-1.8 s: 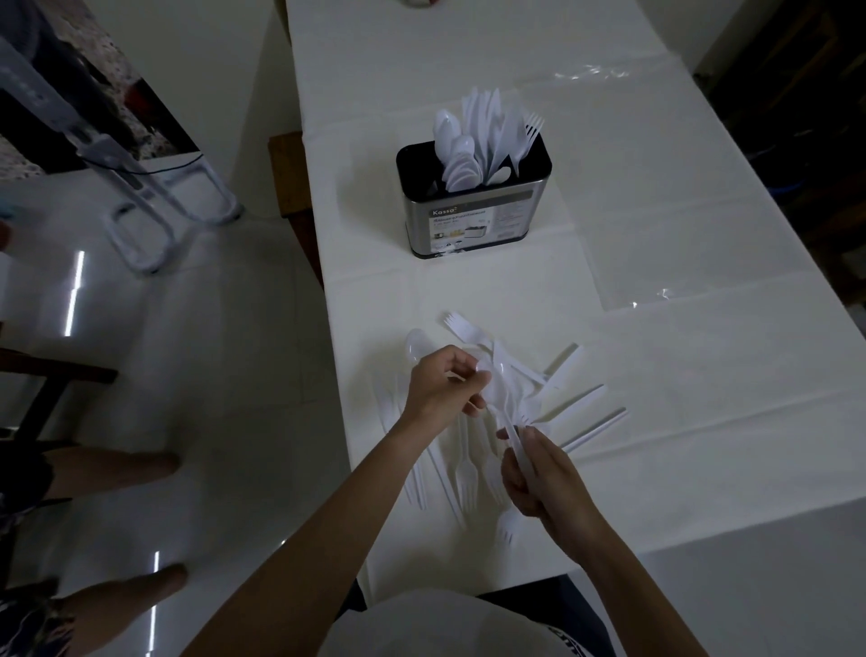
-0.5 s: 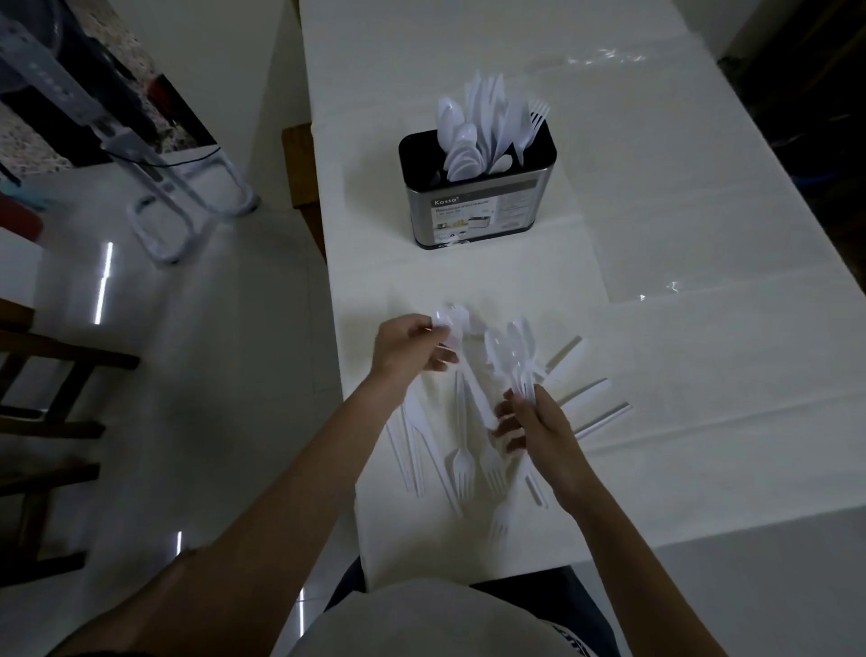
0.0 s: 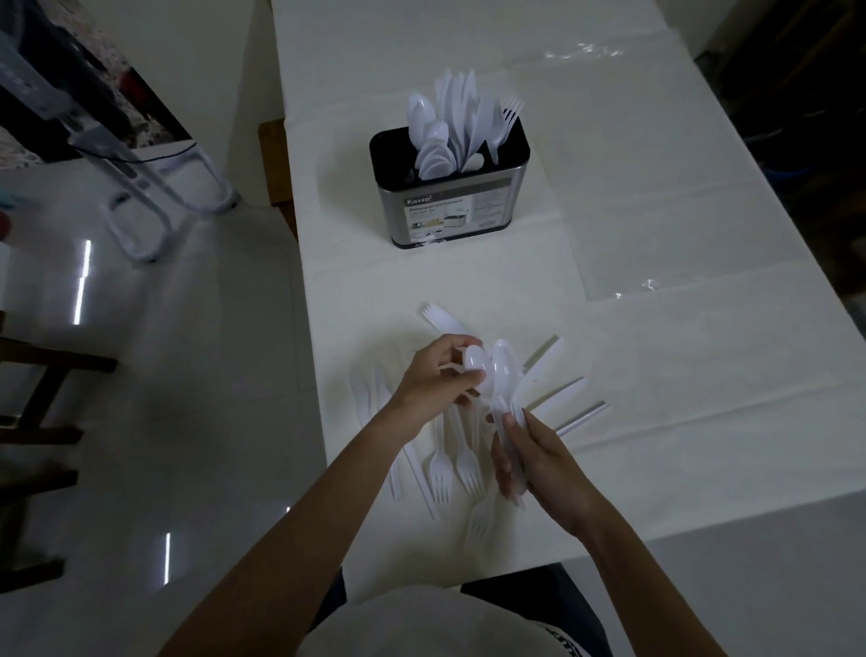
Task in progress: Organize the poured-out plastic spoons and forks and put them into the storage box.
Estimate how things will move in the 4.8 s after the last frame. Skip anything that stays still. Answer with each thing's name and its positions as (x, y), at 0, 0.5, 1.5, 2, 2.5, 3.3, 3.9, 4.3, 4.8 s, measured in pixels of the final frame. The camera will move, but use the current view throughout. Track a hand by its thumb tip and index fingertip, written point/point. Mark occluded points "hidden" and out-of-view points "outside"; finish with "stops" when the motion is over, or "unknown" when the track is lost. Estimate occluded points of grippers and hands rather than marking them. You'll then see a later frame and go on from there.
bunch of white plastic spoons: (509, 406) (528, 405) (511, 402) (555, 420) (605, 392) (551, 294) (572, 359) (608, 379) (594, 356)
white plastic spoon: (492, 402) (510, 399) hidden hidden hidden hidden hidden hidden hidden
white plastic spoon: hidden hidden hidden (463, 387) (461, 374) (528, 344) hidden hidden hidden
white plastic spoon: hidden hidden hidden hidden (521, 376) (521, 376) (521, 376) (505, 389) (493, 304)
pair of white plastic forks: hidden hidden hidden hidden hidden hidden (504, 285) (486, 295) (486, 295)
left hand: (481, 372)/(482, 347) (505, 350)/(497, 352) (503, 341)/(502, 332) (444, 345)/(441, 339) (471, 363)/(456, 342) (475, 327)/(477, 325) (510, 319)/(527, 308) (492, 399)/(498, 374) (478, 300)/(480, 303)
right hand: (503, 414)/(488, 442) (535, 405)/(510, 430) (521, 403)/(503, 452) (551, 434)/(555, 459) (601, 404)/(593, 420) (543, 309)/(538, 328) (565, 353)/(582, 378) (598, 378)/(602, 400) (582, 357)/(579, 376)

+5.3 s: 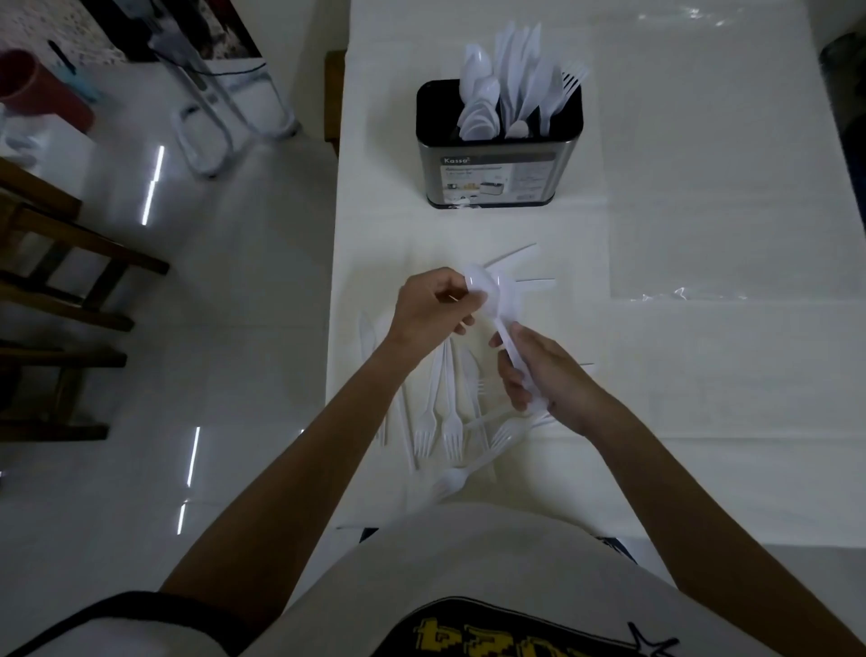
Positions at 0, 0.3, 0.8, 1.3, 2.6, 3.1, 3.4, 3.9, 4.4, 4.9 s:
bunch of white plastic spoons: (514, 339) (520, 349) (541, 342) (541, 369) (512, 40) (485, 64) (472, 63) (472, 82) (472, 101) (470, 101)
left hand: (479, 298)/(473, 300) (502, 302)/(501, 278) (530, 297)/(538, 289) (559, 324)/(559, 313) (422, 106)/(430, 103) stops
right hand: (510, 321)/(490, 352) (516, 332)/(499, 362) (540, 359)/(528, 367) (526, 370)/(517, 387) (488, 53)/(505, 77) (473, 91)/(497, 97) (472, 60)/(491, 61) (471, 89)/outside (483, 97)/(463, 57) (476, 110)/(466, 65)

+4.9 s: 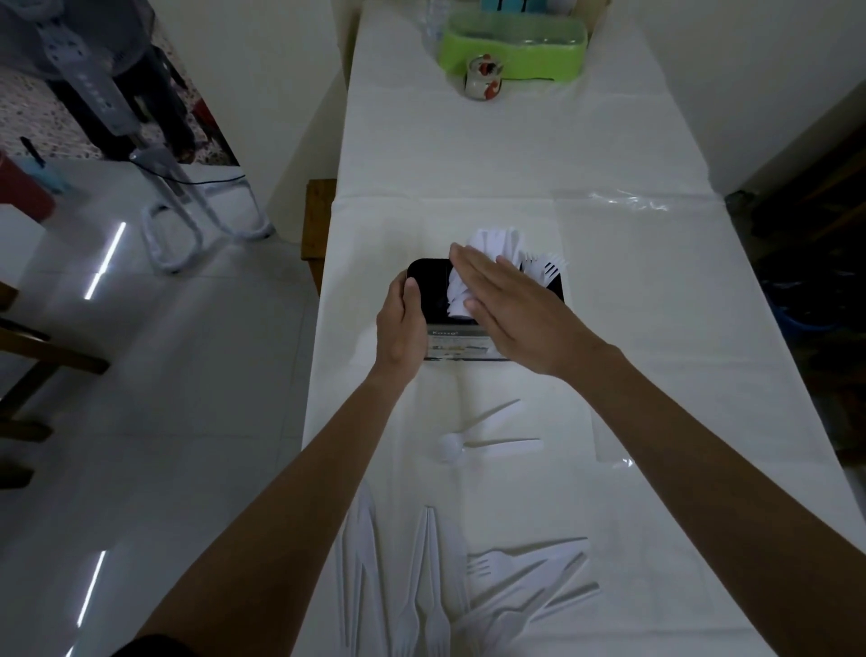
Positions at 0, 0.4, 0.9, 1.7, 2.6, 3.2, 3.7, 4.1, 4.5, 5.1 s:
bunch of white plastic knives: (359, 569) (359, 569) (359, 569) (341, 560) (368, 564) (355, 585) (359, 564) (372, 563) (357, 589) (325, 619)
white plastic knife: (457, 569) (457, 569) (457, 569) (475, 556) (557, 572) (572, 559) (595, 576) (607, 582) (634, 572) (563, 597)
white plastic knife: hidden (498, 592) (498, 592) (498, 592) (498, 592) (529, 598) (555, 604) (566, 600) (596, 590) hidden
left hand: (411, 279)/(420, 269) (371, 384)/(386, 373) (337, 519)/(337, 525) (341, 542)/(333, 531) (366, 570)/(359, 581) (359, 558)/(353, 583) (376, 551)/(357, 551) (380, 556)/(362, 558) (357, 563)/(347, 571) (351, 560)/(356, 607)
right hand: (469, 302)/(457, 257) (507, 400)/(509, 343) (463, 591)/(469, 591) (479, 576)/(508, 538) (553, 592)/(534, 561) (570, 578)/(571, 567) (586, 591)/(580, 582) (587, 599)/(587, 587) (613, 580)/(618, 570) (545, 634)/(553, 607)

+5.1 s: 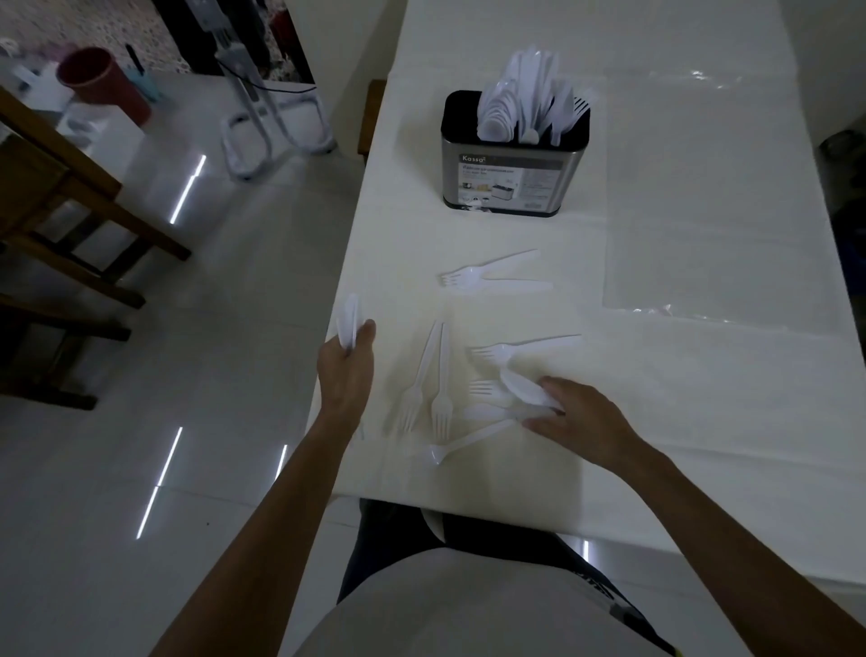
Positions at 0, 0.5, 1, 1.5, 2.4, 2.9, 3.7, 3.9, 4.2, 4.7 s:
bunch of white plastic knives: (348, 345) (373, 346) (453, 348) (486, 357) (528, 392) (534, 391) (647, 48) (609, 51) (557, 105) (541, 112)
white plastic knife: (548, 400) (571, 407) (547, 374) (520, 378) hidden hidden hidden hidden hidden hidden
white plastic knife: (503, 413) (533, 391) hidden hidden hidden hidden hidden hidden hidden hidden
left hand: (372, 321)/(373, 351) (381, 309)/(392, 348) (441, 286)/(485, 286) (490, 303)/(463, 257) (498, 325)/(510, 312) (511, 326)/(518, 310) (439, 106)/(433, 99) (443, 96)/(438, 91) (449, 112)/(457, 107) (450, 112)/(458, 105)
right hand: (526, 415)/(537, 402) (562, 412)/(567, 404) (529, 368)/(507, 383) (500, 356)/(482, 389) (486, 383)/(511, 395) (494, 373)/(508, 393) outside/(629, 42) (600, 10)/(580, 41) (528, 70)/(533, 82) (517, 119)/(550, 72)

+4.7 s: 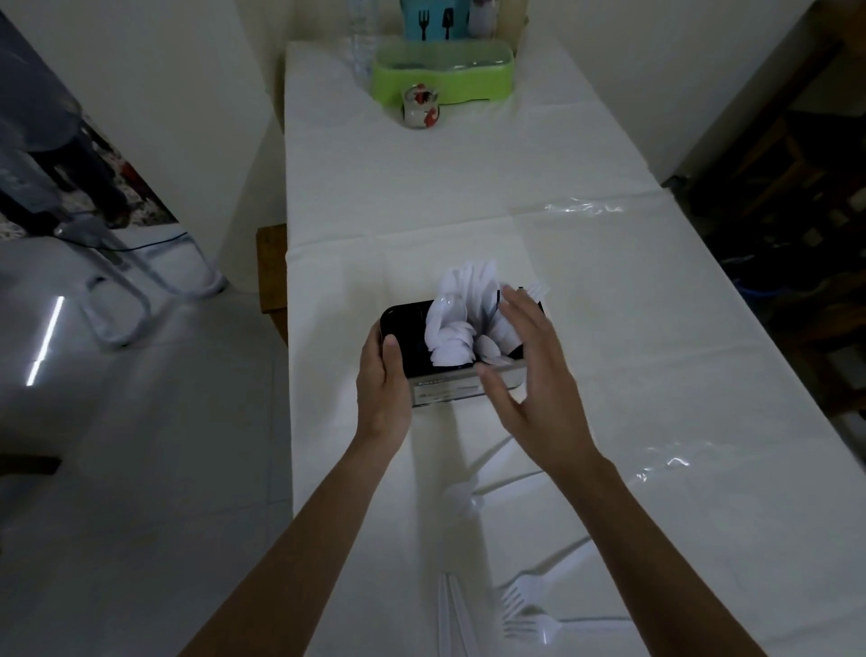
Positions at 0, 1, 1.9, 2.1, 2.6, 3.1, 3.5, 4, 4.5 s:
white plastic fork: (444, 620) (444, 620) (439, 609) (422, 587) (481, 600) hidden hidden hidden hidden
white plastic fork: (463, 620) (463, 620) (463, 620) (463, 620) (463, 620) (463, 620) (466, 607) (470, 587) (469, 571)
white plastic fork: (545, 577) (545, 577) (583, 594) (587, 621) (599, 601) (598, 624) (526, 495) (507, 483) (539, 527)
white plastic fork: (566, 627) (566, 627) (566, 627) (574, 632) (591, 603) hidden hidden hidden hidden
pair of white plastic forks: (492, 481) (492, 481) (492, 481) (492, 481) (492, 481) (492, 481) (492, 481) (492, 497) (526, 535)
left hand: (389, 335)/(391, 313) (379, 420)/(385, 403) outside outside outside (489, 642)/(461, 642) outside outside/(470, 642) (462, 652)/(460, 649)
right hand: (484, 356)/(505, 300) (557, 427)/(568, 361) (577, 621)/(580, 600) (583, 646)/(591, 623) (598, 616)/(609, 622) (590, 639)/outside (512, 503)/(519, 495) (497, 508)/(502, 472) (530, 554)/(548, 551)

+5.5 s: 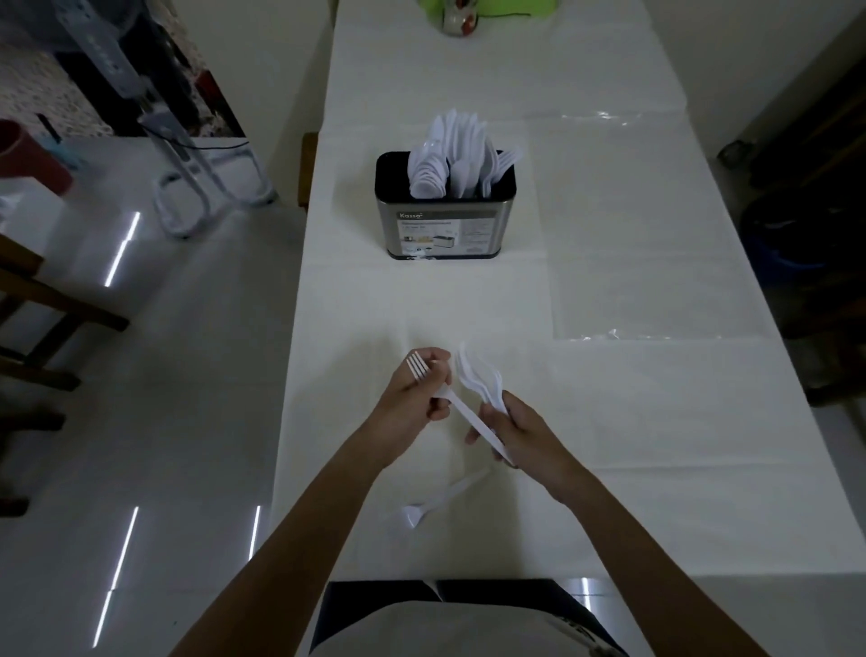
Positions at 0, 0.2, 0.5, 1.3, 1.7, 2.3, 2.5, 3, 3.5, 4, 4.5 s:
white plastic fork: (457, 404) (467, 405) (485, 398) hidden hidden hidden hidden hidden hidden hidden hidden
white plastic fork: (444, 499) (444, 499) (444, 499) (444, 499) (444, 499) (444, 499) (441, 499) (456, 473) (482, 450) (491, 446) (507, 438)
white plastic fork: (497, 404) (498, 412) (505, 410) (504, 412) (500, 426) (515, 437) (513, 440) (499, 439) (509, 449) (514, 441) (519, 435)
pair of white plastic forks: (492, 404) (496, 412) (502, 409) (505, 412) (500, 426) (512, 438) (510, 442) (496, 440) (507, 449) (512, 441) (520, 436)
left hand: (444, 365)/(452, 363) (463, 364)/(455, 349) (479, 358)/(479, 355) (490, 360)/(482, 339) (490, 371)/(498, 353) (428, 518)/(416, 482) (413, 529)/(408, 499) (442, 454)/(437, 430) (469, 408)/(452, 410) (498, 390)/(503, 360) (516, 373)/(510, 365)
right hand: (482, 406)/(473, 421) (481, 404)/(476, 426) (497, 396)/(489, 433) (501, 381)/(479, 426) (473, 421)/(481, 444) (489, 434)/(510, 464) (489, 433)/(507, 457) (477, 445)/(475, 459) (486, 431)/(472, 462) (483, 423)/(483, 458) (483, 438)/(477, 444)

